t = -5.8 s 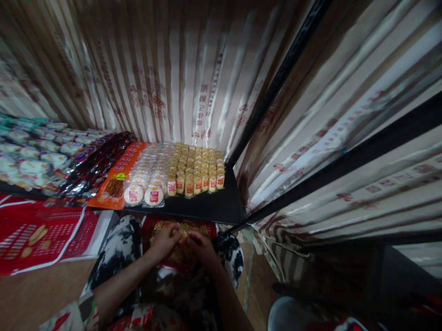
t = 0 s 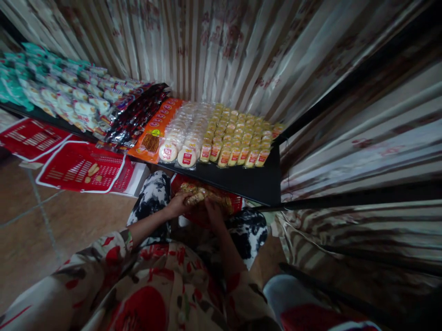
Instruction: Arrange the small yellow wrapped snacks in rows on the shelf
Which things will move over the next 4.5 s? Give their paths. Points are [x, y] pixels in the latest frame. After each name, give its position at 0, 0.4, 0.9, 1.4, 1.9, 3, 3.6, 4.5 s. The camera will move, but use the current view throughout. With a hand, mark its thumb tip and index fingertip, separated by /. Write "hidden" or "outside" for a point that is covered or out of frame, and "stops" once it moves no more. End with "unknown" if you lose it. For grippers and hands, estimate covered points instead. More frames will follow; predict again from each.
small yellow wrapped snack: hidden [206, 200] [221, 187] [231, 182] [251, 173] hidden hidden [281, 135]
left hand: [191, 205]/[194, 196] [203, 209]/[209, 196] [217, 190]/[215, 188] [228, 186]/[225, 188] [258, 171]/[259, 161] unknown
right hand: [206, 200]/[204, 196] [216, 198]/[213, 196] [238, 191]/[229, 189] [237, 187]/[233, 182] [257, 176]/[258, 165] [266, 162]/[271, 154] [262, 162]/[272, 154] unknown

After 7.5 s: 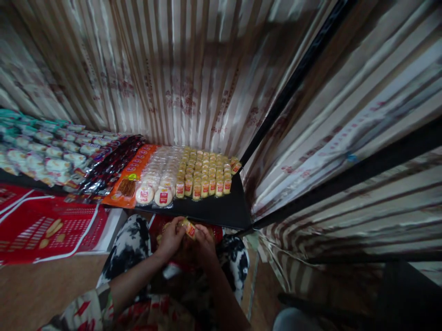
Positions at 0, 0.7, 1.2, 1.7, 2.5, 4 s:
small yellow wrapped snack: [189, 229] [228, 194] [244, 175] [241, 172] [238, 170] [236, 170]
left hand: [184, 226]/[185, 220] [225, 189]/[227, 183] [239, 177]/[246, 170] [235, 168]/[238, 166] [238, 163]/[241, 160] [240, 168]/[239, 162]
right hand: [196, 229]/[195, 226] [229, 197]/[230, 192] [244, 178]/[246, 175] [242, 176]/[242, 172] [239, 173]/[240, 168] [243, 173]/[241, 169]

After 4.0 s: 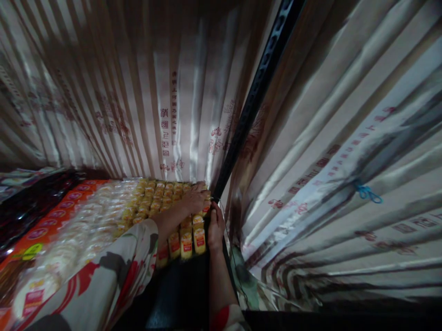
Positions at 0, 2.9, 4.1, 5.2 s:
small yellow wrapped snack: hidden hidden outside [212, 215]
left hand: [211, 203]/[210, 193] [126, 319]/[126, 313] outside/[131, 320] [206, 208]/[211, 207]
right hand: [215, 211]/[213, 203] outside/[124, 319] outside/[145, 323] [214, 221]/[217, 210]

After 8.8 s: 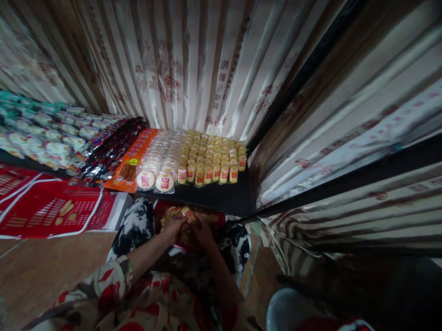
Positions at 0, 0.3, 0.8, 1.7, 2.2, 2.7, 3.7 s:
small yellow wrapped snack: [188, 216] [194, 217] [201, 216] [239, 181] [250, 169] [244, 167] hidden
left hand: [188, 217]/[186, 216] [192, 218]/[188, 218] [193, 222]/[196, 208] [241, 179]/[241, 176] [251, 165]/[251, 162] [246, 163]/[246, 161] [247, 164]/[249, 158]
right hand: [193, 222]/[192, 214] [198, 222]/[198, 214] [209, 218]/[205, 206] [242, 185]/[247, 178] [249, 174]/[257, 167] [245, 173]/[249, 167] [245, 171]/[249, 163]

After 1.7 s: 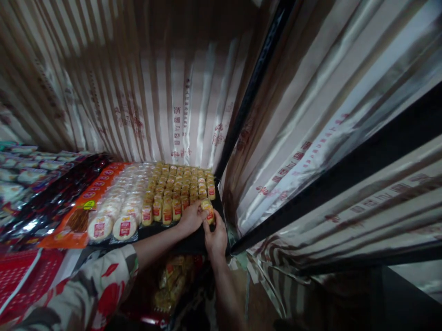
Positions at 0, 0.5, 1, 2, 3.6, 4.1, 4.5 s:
small yellow wrapped snack: [208, 211] [218, 197] [214, 195] hidden [214, 197] stops
left hand: [206, 211]/[206, 207] [216, 194]/[216, 191] [212, 192]/[212, 190] [213, 193]/[214, 186] unknown
right hand: [207, 219]/[213, 209] [215, 203]/[222, 195] [213, 202]/[217, 194] [213, 200]/[216, 191] unknown

